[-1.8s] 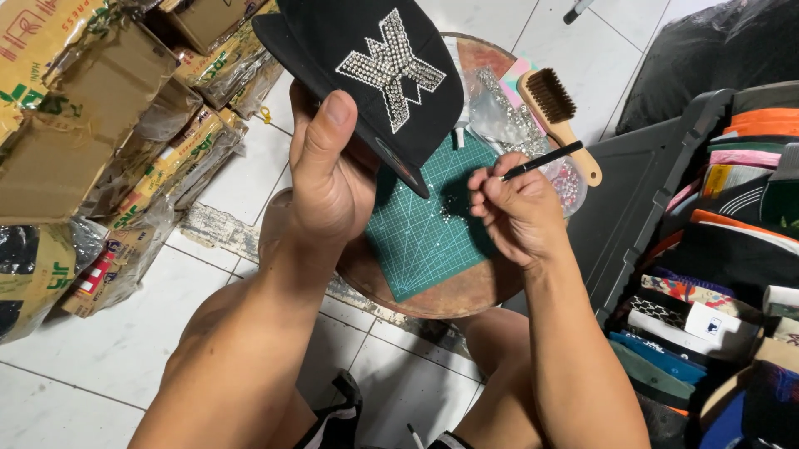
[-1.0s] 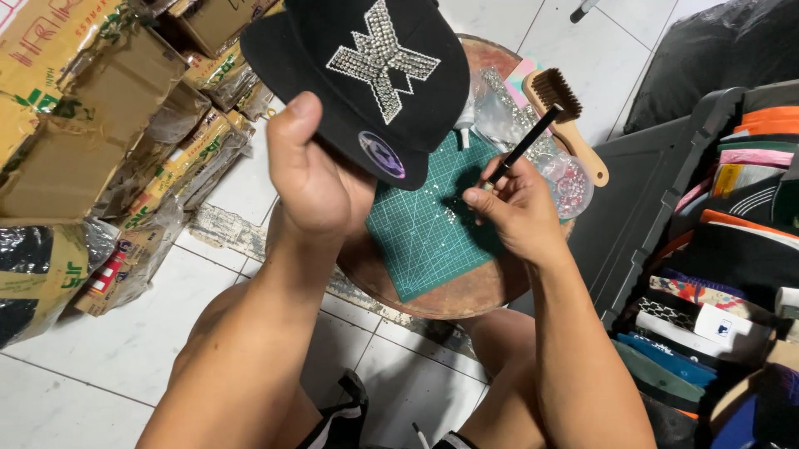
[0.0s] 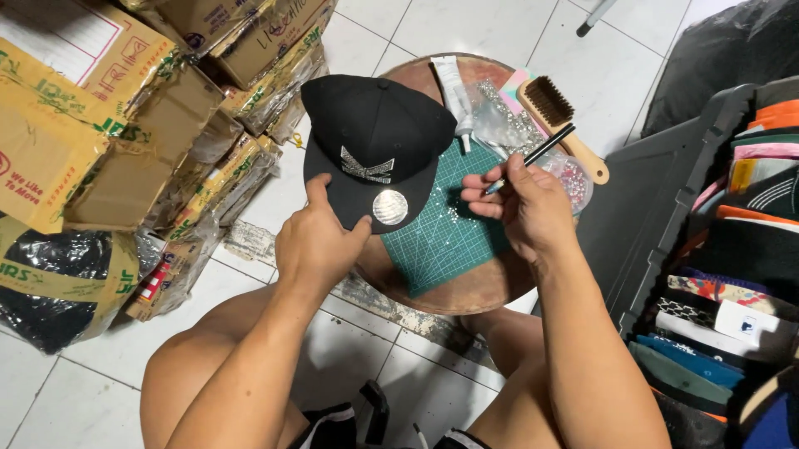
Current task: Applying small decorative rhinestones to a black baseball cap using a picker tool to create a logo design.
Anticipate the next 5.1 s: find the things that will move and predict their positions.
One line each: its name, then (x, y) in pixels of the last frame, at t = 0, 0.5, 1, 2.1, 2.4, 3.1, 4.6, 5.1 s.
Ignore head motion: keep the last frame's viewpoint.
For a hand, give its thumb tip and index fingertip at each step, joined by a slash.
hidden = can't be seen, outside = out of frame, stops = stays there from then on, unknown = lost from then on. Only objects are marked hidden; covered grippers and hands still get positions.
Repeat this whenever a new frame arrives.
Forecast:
black baseball cap with rhinestone logo: (372, 147) (370, 145) (370, 145) (370, 145) (370, 145) (364, 145) (355, 89) (361, 104)
black rhinestone picker pen with blue tip: (529, 158) (512, 165) (515, 161) (541, 168) (530, 173) (503, 190) (535, 174) (541, 169)
left hand: (364, 221)/(324, 180) (492, 206)/(477, 170) (479, 190)/(470, 190) (452, 192)/(445, 199) (331, 208)/(340, 222) (354, 212)/(308, 212) (338, 137)/(333, 92) (332, 118)/(348, 77)
right hand: (514, 154)/(490, 178) (505, 162)/(478, 183) (504, 154)/(476, 177) (493, 167)/(497, 164) (498, 173)/(494, 165) (481, 193)/(482, 186) (523, 173)/(520, 172) (546, 172)/(532, 162)

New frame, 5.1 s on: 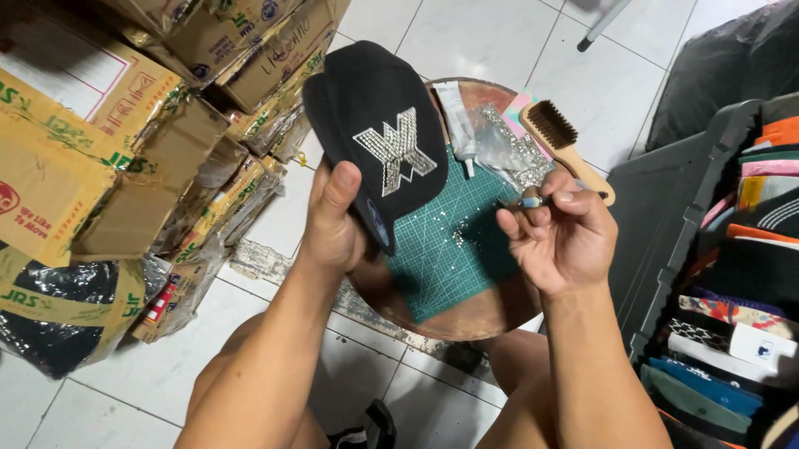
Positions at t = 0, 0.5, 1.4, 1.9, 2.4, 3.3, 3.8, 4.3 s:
black baseball cap with rhinestone logo: (377, 140) (422, 171) stops
black rhinestone picker pen with blue tip: (558, 198) (535, 207) (481, 238) (481, 240) (478, 249) (483, 238) stops
left hand: (349, 156)/(363, 112) (408, 170)/(415, 138) (412, 150)/(421, 146) (415, 152)/(422, 146) (418, 155)/(423, 145) (417, 156)/(431, 149) (415, 154)/(425, 149) (419, 160)/(431, 145)
right hand: (563, 200)/(548, 191) (514, 207)/(514, 197) (446, 225)/(455, 223) (445, 224)/(454, 224) (439, 228)/(447, 229) (443, 224)/(454, 223) stops

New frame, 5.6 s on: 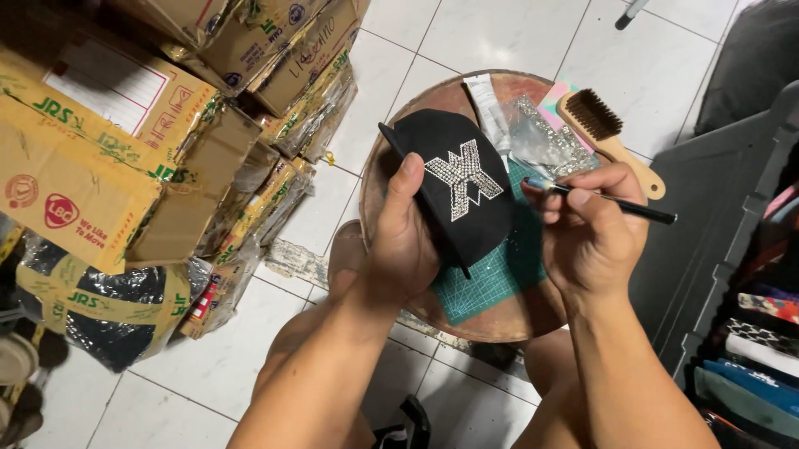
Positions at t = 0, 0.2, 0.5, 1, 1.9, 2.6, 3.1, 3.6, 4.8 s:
black baseball cap with rhinestone logo: (454, 185) (455, 184) (458, 184) (457, 174) (396, 130) (399, 133) (427, 152) (417, 147) (433, 155)
black rhinestone picker pen with blue tip: (599, 201) (606, 193) (618, 188) (638, 185) (556, 212) (548, 218) (594, 202) (541, 211) (583, 192)
left hand: (420, 156)/(453, 130) (407, 156)/(454, 130) (404, 154)/(452, 129) (405, 155)/(424, 116) (343, 136)/(379, 93) (352, 139)/(391, 92) (380, 140)/(432, 111) (373, 138)/(422, 103) (393, 146)/(438, 112)
right hand: (574, 193)/(579, 190) (586, 187)/(590, 184) (597, 180)/(608, 176) (616, 179)/(623, 179) (537, 216)/(537, 208) (536, 222)/(531, 221) (565, 201)/(568, 195) (528, 217)/(521, 210) (581, 179)/(568, 190)

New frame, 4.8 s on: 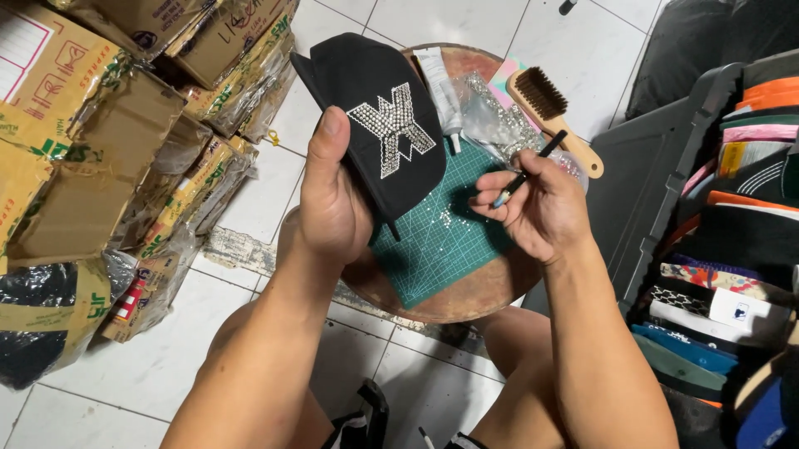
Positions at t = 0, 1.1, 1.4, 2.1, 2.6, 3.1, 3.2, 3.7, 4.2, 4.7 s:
black baseball cap with rhinestone logo: (378, 127) (387, 133) (418, 154) (423, 153) (420, 157) (421, 158) (421, 158) (418, 156) (423, 160) (424, 161)
black rhinestone picker pen with blue tip: (529, 170) (550, 168) (542, 180) (533, 219) (533, 255) (532, 259) (532, 258) (528, 253) (543, 243) (568, 226)
left hand: (333, 115)/(382, 79) (345, 116)/(385, 70) (386, 142)/(428, 110) (416, 167)/(439, 126) (429, 229)/(421, 147) (451, 250)/(432, 172) (451, 253)/(431, 177) (452, 246)/(432, 175) (442, 237)/(431, 165) (430, 221)/(426, 141)
right hand: (527, 157)/(515, 168) (601, 144)/(536, 157) (557, 170)/(512, 166) (505, 213)/(501, 198) (498, 243)/(497, 229) (502, 249)/(494, 237) (503, 248)/(495, 237) (495, 243)/(491, 235) (513, 235)/(509, 230) (527, 232)/(530, 212)

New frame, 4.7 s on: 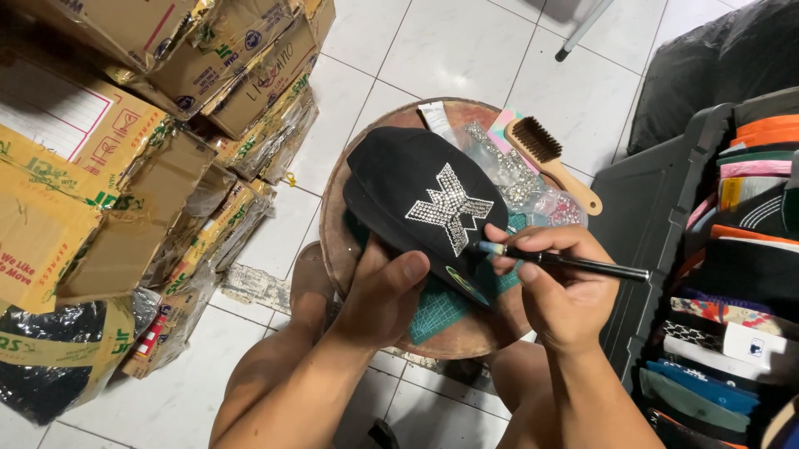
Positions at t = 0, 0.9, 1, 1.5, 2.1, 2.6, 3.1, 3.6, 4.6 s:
black baseball cap with rhinestone logo: (427, 206) (420, 202) (421, 202) (424, 199) (429, 205) (433, 206) (318, 144) (346, 140) (322, 131)
black rhinestone picker pen with blue tip: (562, 262) (528, 277) (529, 280) (532, 284) (568, 260) (601, 240) (533, 211) (545, 196) (538, 208)
left hand: (433, 259)/(429, 187) (453, 276)/(434, 200) (457, 284)/(435, 206) (463, 297)/(448, 216) (437, 267)/(429, 204) (382, 231)/(424, 180) (239, 165)/(278, 111) (268, 167)/(309, 123) (252, 158)/(280, 112)
right hand: (524, 268)/(526, 249) (478, 265)/(488, 258) (478, 268)/(488, 260) (484, 262)/(493, 258) (523, 247)/(531, 249) (592, 229)/(570, 213) (507, 214)/(501, 200) (520, 198)/(522, 192) (519, 211)/(521, 202)

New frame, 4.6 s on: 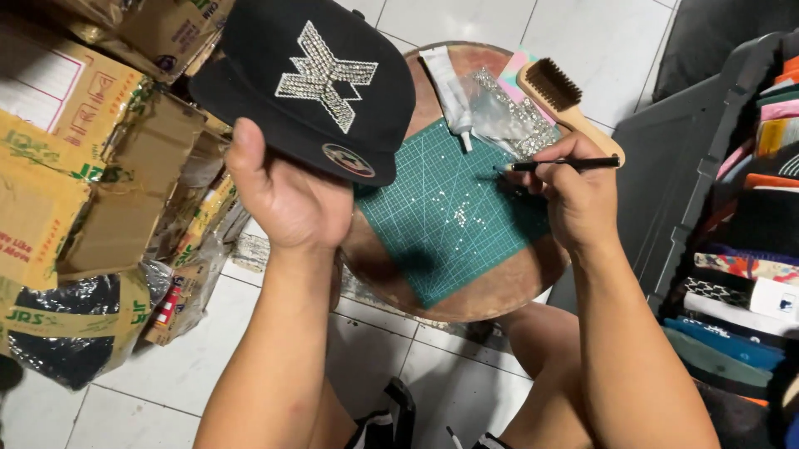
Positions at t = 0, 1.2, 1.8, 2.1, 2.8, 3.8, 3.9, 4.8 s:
black baseball cap with rhinestone logo: (312, 85) (319, 102) (358, 115) (358, 114) (350, 113) (349, 114) (352, 114) (440, 196)
black rhinestone picker pen with blue tip: (558, 165) (516, 198) (518, 193) (521, 193) (505, 205) (512, 194) (517, 189) (563, 191)
left hand: (235, 120)/(263, 64) (247, 119)/(286, 54) (303, 116)/(348, 76) (304, 115)/(350, 76) (295, 118)/(332, 65) (297, 117)/(337, 70) (298, 118)/(342, 69) (450, 163)/(448, 187)
right hand: (537, 168)/(539, 159) (505, 201)/(499, 200) (504, 196)/(500, 188) (504, 195)/(503, 189) (492, 210)/(490, 211) (504, 196)/(502, 199) (508, 191)/(511, 191) (568, 194)/(551, 184)

